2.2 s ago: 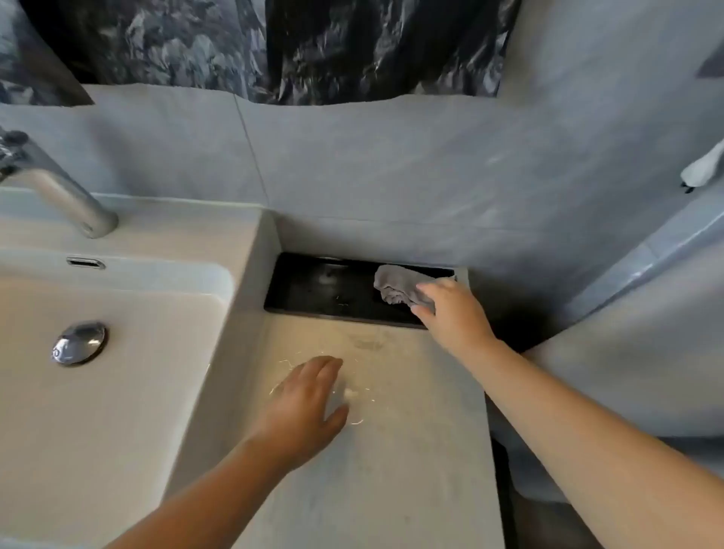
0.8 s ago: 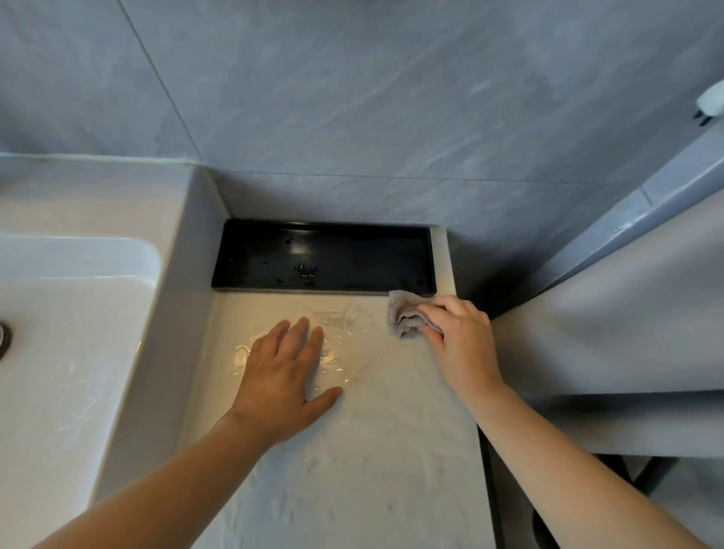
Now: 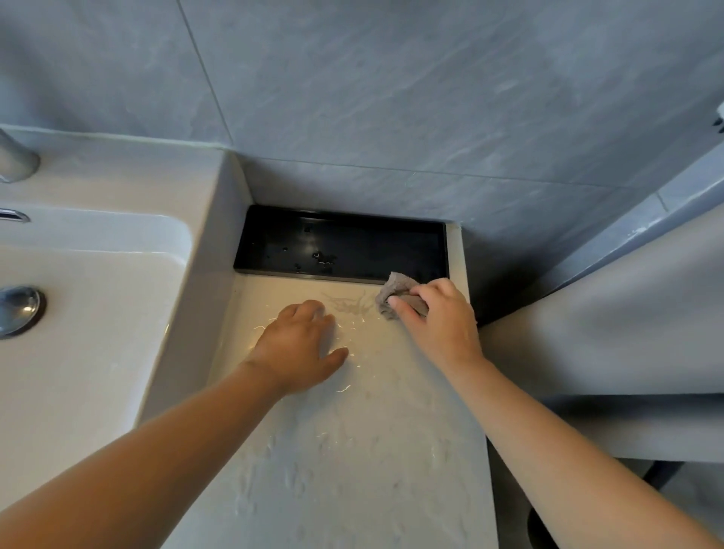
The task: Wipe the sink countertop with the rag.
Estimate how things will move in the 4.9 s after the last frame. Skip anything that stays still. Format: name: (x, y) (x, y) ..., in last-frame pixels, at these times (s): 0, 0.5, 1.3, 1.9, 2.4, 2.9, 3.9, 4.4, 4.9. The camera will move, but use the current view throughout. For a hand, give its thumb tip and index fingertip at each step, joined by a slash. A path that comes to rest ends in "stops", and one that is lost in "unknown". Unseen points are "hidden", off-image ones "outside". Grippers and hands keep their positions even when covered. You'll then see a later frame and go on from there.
small gray rag: (402, 297) (367, 338) (361, 297) (332, 366) (332, 293) (319, 318) (304, 290) (278, 374) (272, 294)
left hand: (347, 346)/(334, 311) (297, 413)/(276, 360) (280, 424)/(261, 361) (263, 459)/(229, 409) (263, 453)/(231, 413) (266, 444)/(232, 411) (231, 494)/(222, 458) (235, 500)/(231, 456) (248, 503)/(233, 455)
right hand: (395, 299)/(408, 295) (369, 352)/(378, 337) (353, 305)/(365, 304) (342, 383)/(342, 361) (339, 296)/(335, 284) (327, 329)/(322, 313) (310, 289)/(311, 279) (289, 391)/(285, 370) (277, 300)/(276, 287)

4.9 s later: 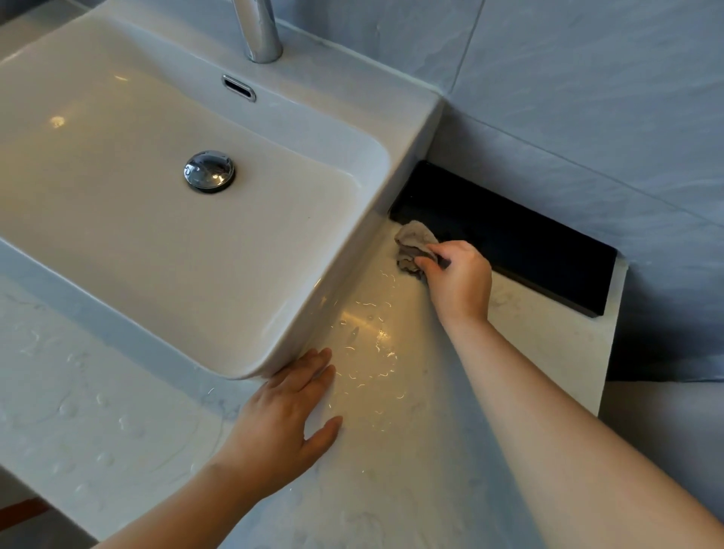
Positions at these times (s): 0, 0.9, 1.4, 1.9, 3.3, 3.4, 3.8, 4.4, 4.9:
small gray rag: (416, 249) (407, 256) (374, 258) (323, 354) (323, 400) (354, 367) (404, 337) (366, 430) (472, 379)
left hand: (342, 422)/(333, 374) (291, 437)/(288, 403) (272, 447)/(272, 402) (271, 458)/(270, 404) (263, 466)/(270, 397) (265, 467)/(270, 397) (269, 470)/(270, 399) (268, 476)/(272, 395) (273, 503)/(271, 394)
right hand: (420, 257)/(422, 244) (409, 263)/(410, 253) (373, 269)/(378, 265) (331, 368)/(332, 365) (336, 409)/(332, 393) (363, 380)/(364, 362) (402, 354)/(409, 339) (372, 455)/(371, 434) (477, 389)/(479, 371)

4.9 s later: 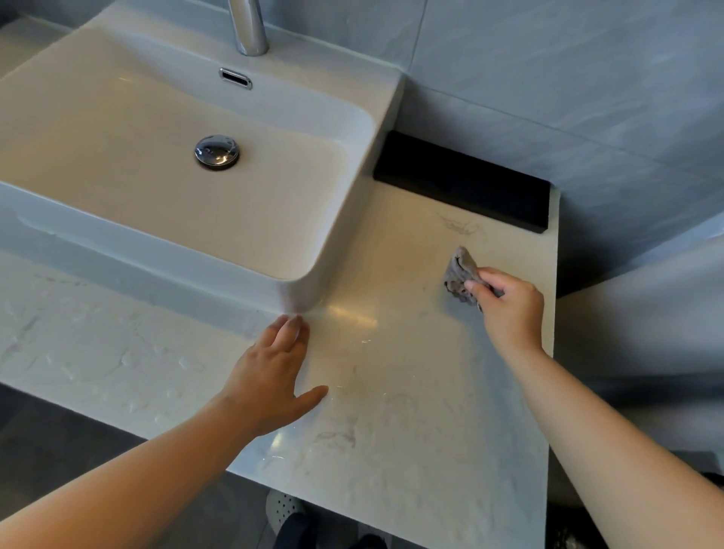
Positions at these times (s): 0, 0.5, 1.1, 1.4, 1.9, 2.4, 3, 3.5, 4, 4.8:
small gray rag: (463, 277) (445, 338) (527, 302) (513, 323) (505, 396) (526, 336) (502, 437) (515, 363) (492, 446) (454, 393)
left hand: (331, 384)/(307, 320) (366, 400)/(336, 338) (444, 426)/(416, 357) (446, 427)/(415, 359) (445, 432)/(414, 361) (447, 435)/(414, 361) (454, 438)/(416, 361) (424, 475)/(377, 399) (403, 486)/(367, 404) (393, 480)/(365, 409)
right hand: (468, 283)/(467, 271) (453, 359)/(455, 339) (536, 301)/(537, 305) (515, 334)/(517, 328) (510, 411)/(513, 392) (531, 346)/(530, 333) (509, 456)/(509, 436) (520, 376)/(525, 360) (502, 457)/(507, 435) (461, 411)/(464, 393)

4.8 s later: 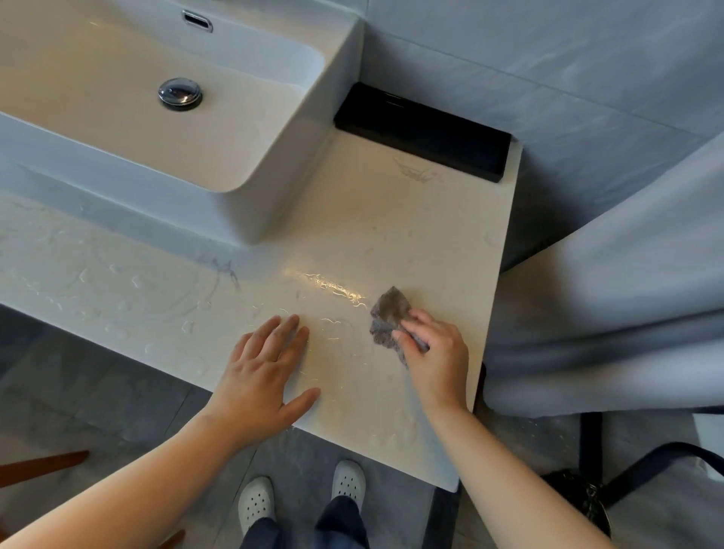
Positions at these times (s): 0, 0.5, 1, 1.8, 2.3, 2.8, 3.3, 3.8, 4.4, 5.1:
small gray rag: (391, 319) (417, 273) (341, 339) (326, 314) (351, 244) (295, 291) (297, 247) (273, 243) (237, 312) (413, 347)
left hand: (320, 386)/(304, 329) (321, 385)/(305, 327) (269, 352)/(256, 317) (232, 368)/(218, 314) (227, 363)/(219, 311) (218, 358)/(219, 312) (184, 330)/(175, 277) (188, 329)/(174, 279) (177, 333)/(174, 282) (267, 441)/(268, 378)
right hand: (396, 335)/(401, 320) (422, 276)/(427, 267) (347, 356)/(349, 339) (334, 333)/(337, 317) (357, 243)/(362, 233) (302, 305)/(303, 293) (304, 251)/(306, 238) (277, 252)/(278, 249) (249, 315)/(245, 303) (421, 353)/(428, 336)

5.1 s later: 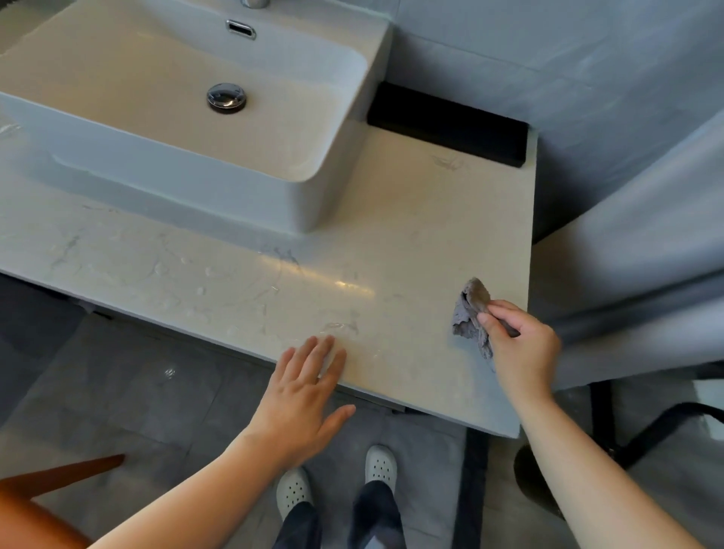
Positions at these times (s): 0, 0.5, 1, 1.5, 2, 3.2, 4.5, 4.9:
small gray rag: (473, 314) (457, 379) (476, 338) (430, 339) (433, 300) (361, 289) (295, 310) (309, 274)
left hand: (355, 402)/(342, 351) (358, 405)/(339, 356) (360, 410)/(340, 355) (356, 401)/(343, 353) (306, 364)/(288, 317) (282, 357)/(277, 314) (240, 343)/(217, 294) (240, 342)/(218, 295)
right hand: (482, 317)/(486, 303) (461, 400)/(465, 382) (481, 350)/(489, 332) (433, 362)/(437, 342) (441, 315)/(446, 294) (367, 306)/(370, 291) (307, 328)/(305, 311) (318, 285)/(318, 267)

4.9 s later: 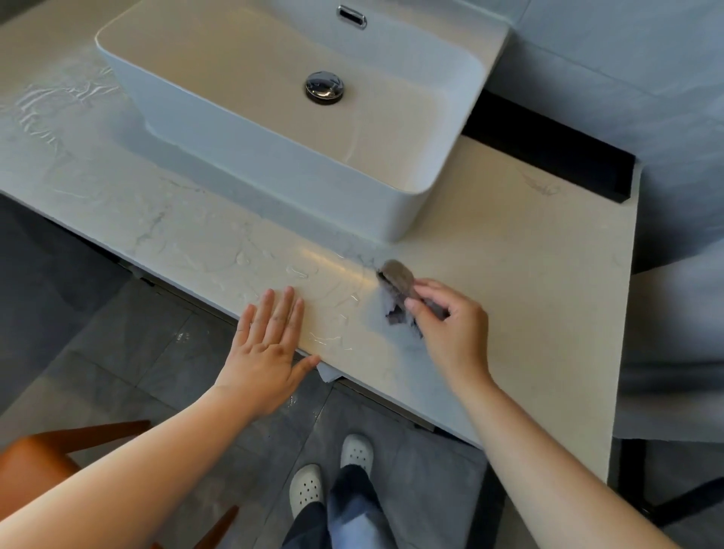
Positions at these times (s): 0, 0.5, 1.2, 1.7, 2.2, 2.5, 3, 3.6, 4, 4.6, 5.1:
small gray rag: (399, 291) (378, 256) (338, 361) (375, 259) (323, 327) (321, 328) (344, 243) (282, 338) (342, 240) (280, 285) (326, 228)
left hand: (319, 352)/(298, 297) (317, 353)/(295, 303) (278, 343)/(297, 298) (254, 321)/(247, 277) (239, 307)/(224, 260) (248, 315)/(225, 261) (249, 315)/(225, 262) (237, 313)/(225, 262) (236, 315)/(224, 263) (198, 288)/(190, 252) (192, 289)/(161, 238)
right hand: (408, 305)/(410, 285) (394, 266)/(388, 255) (357, 366)/(347, 352) (388, 271)/(386, 255) (335, 344)/(332, 330) (336, 341)/(334, 320) (354, 259)/(354, 242) (303, 350)/(294, 331) (350, 254)/(351, 237) (292, 300)/(289, 281) (330, 239)/(336, 224)

